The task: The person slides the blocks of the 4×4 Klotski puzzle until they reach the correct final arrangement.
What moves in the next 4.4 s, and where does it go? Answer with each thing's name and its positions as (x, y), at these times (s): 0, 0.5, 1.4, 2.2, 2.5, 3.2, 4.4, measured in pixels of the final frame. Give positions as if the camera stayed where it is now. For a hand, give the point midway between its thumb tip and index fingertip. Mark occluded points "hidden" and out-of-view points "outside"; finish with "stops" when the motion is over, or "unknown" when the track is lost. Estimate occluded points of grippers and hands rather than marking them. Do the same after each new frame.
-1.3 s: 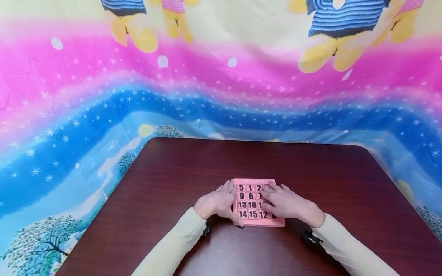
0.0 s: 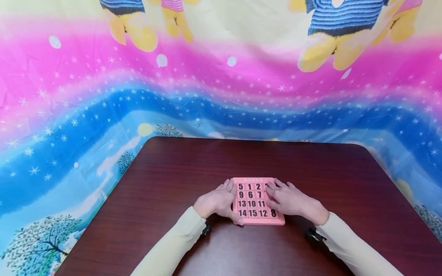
pink tile number 4: hidden (270, 204) (270, 203) (269, 197) stops
pink tile number 8: (274, 213) (274, 213) (274, 213) hidden hidden (273, 212) (271, 203)
right hand: (269, 197) (276, 210) (273, 209) (270, 205) (269, 200) (274, 224) (267, 218)

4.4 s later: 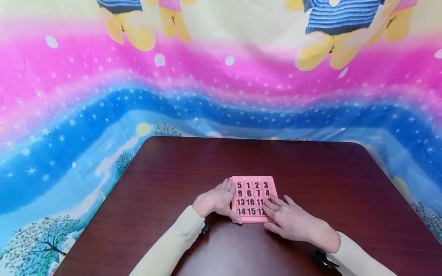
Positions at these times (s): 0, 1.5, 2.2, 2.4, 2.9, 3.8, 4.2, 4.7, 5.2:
pink tile number 14: (241, 212) (241, 212) (241, 212) (241, 212) (241, 212) (243, 212) (251, 212) hidden hidden
pink tile number 15: (251, 212) (251, 212) (252, 212) (256, 212) (260, 211) hidden hidden hidden hidden
right hand: (266, 217) (265, 224) (253, 226) (256, 226) (261, 225) (247, 223) (255, 221) (244, 211) (244, 219)

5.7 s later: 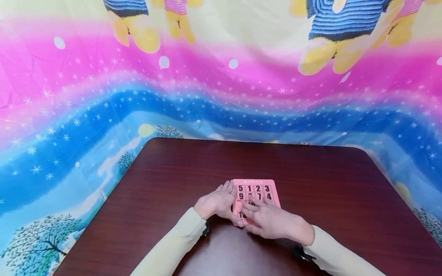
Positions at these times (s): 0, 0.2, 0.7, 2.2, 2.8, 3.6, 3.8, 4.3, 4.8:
pink tile number 9: (241, 196) (241, 196) (242, 203) stops
right hand: (245, 219) (244, 211) (243, 209) (243, 202) (246, 206) (246, 199) (243, 199) (262, 198) (262, 199)

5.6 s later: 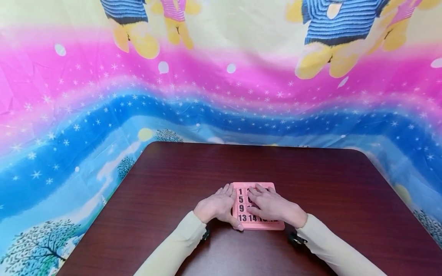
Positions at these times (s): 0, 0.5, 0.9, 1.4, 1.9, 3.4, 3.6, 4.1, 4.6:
pink tile number 4: hidden (268, 200) (268, 200) (268, 199) (268, 199) (266, 191) stops
right hand: (250, 202) (270, 202) (269, 203) unknown

